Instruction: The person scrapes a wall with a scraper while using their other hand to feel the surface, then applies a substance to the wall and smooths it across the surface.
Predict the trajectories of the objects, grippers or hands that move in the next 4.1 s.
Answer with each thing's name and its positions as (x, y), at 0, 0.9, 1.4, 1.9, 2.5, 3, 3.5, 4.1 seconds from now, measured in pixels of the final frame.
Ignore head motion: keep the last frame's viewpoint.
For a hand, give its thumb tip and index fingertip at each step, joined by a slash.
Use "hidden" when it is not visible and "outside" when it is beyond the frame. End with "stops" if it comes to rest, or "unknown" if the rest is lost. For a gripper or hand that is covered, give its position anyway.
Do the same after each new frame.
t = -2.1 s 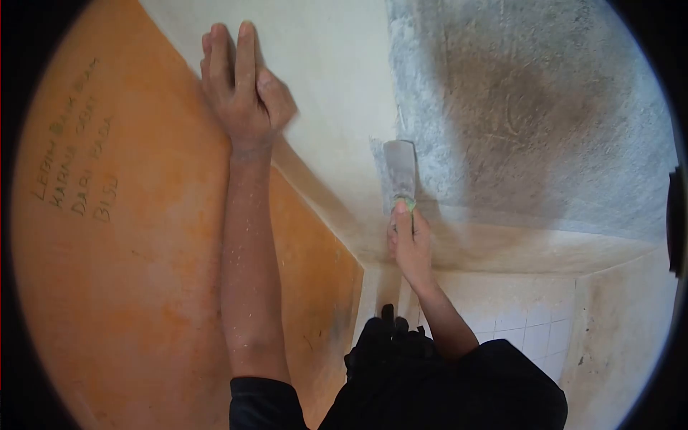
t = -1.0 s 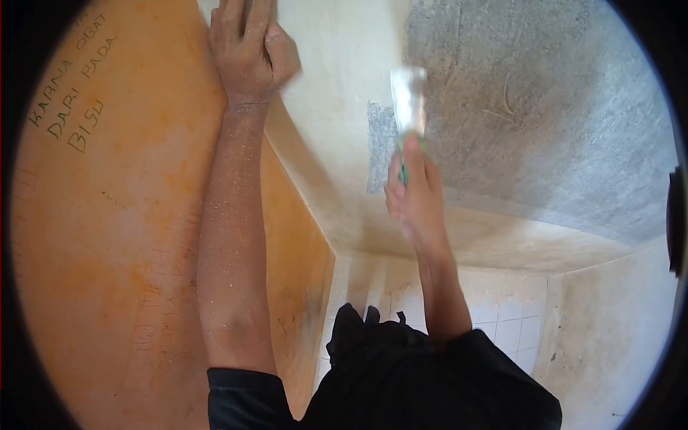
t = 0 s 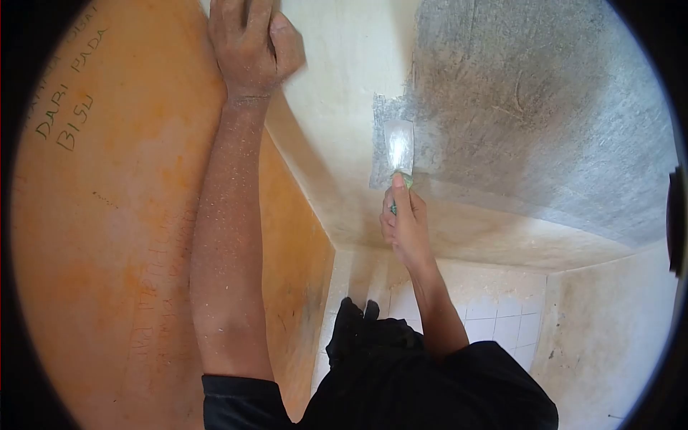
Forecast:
metal scraper with green handle: (400, 162) (396, 153) (392, 155) (389, 152) (388, 158) (408, 124) (396, 142) (403, 142)
left hand: (271, 12)/outside (289, 33)/outside (287, 34)/outside (279, 34)/outside (279, 32)/outside (279, 37)/outside (285, 38)/outside (286, 36)/outside
right hand: (399, 170)/(391, 199) (396, 157)/(385, 192) (387, 165)/(379, 199) (383, 163)/(374, 197) (385, 162)/(375, 196) (411, 141)/(397, 181) (395, 160)/(386, 199) (400, 157)/(394, 195)

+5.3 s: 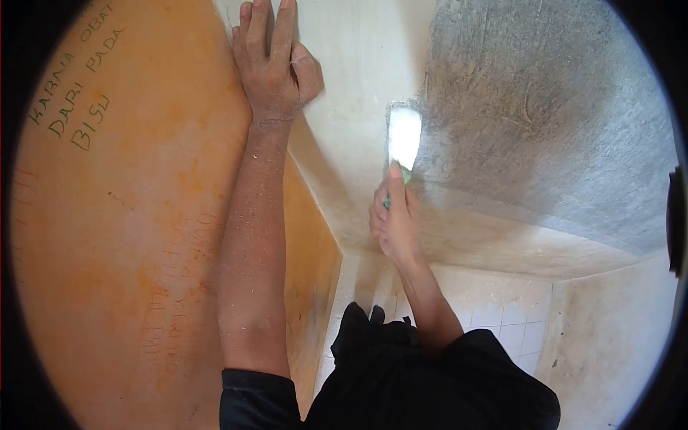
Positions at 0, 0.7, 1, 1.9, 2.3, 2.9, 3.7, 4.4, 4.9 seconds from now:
metal scraper with green handle: (402, 154) (401, 152) (402, 147) (405, 153) (415, 114) (410, 142) (413, 144) (408, 142) (407, 157)
left hand: (300, 44)/outside (293, 40)/outside (304, 44)/outside (302, 43)/outside (303, 46)/(300, 1) (294, 46)/(290, 2) stops
right hand: (394, 166)/(386, 200) (394, 171)/(387, 204) (397, 163)/(391, 198) (396, 161)/(389, 197) (405, 142)/(397, 182) (411, 154)/(404, 189) (416, 161)/(403, 198) (405, 165)/(394, 202) (399, 166)/(392, 201)

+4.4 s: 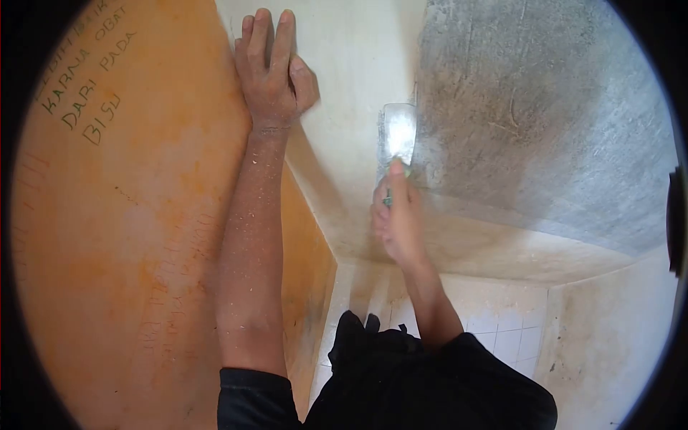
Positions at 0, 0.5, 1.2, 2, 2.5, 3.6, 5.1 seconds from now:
metal scraper with green handle: (399, 148) (398, 162) (393, 148) (392, 147) (385, 154) (390, 147) (398, 149)
right hand: (396, 170)/(385, 206) (390, 171)/(384, 205) (389, 167)/(381, 202) (385, 164)/(379, 200) (378, 169)/(369, 204) (382, 163)/(372, 197) (401, 166)/(382, 194)

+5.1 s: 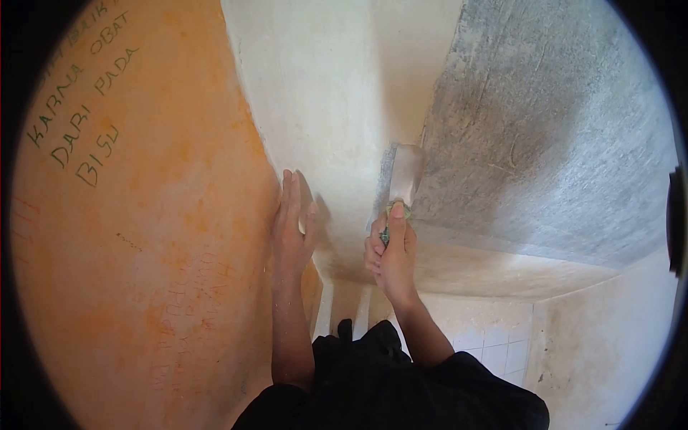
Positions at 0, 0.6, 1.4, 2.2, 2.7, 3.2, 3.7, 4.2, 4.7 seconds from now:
metal scraper with green handle: (401, 189) (416, 193) (407, 196) (401, 188) (428, 158) (400, 186) (409, 193) (416, 199) (427, 191)
left hand: (312, 205)/(295, 175) (312, 207)/(300, 178) (323, 210)/(303, 180) (323, 210)/(297, 179) (325, 212)/(297, 180) (324, 212)/(296, 180) (326, 212)/(298, 180) stops
right hand: (404, 207)/(383, 233) (417, 205)/(399, 235) (408, 205)/(397, 240) (403, 204)/(391, 241) (422, 181)/(403, 218) (406, 200)/(391, 235) (414, 200)/(399, 234) (416, 206)/(403, 240) (425, 202)/(407, 234)

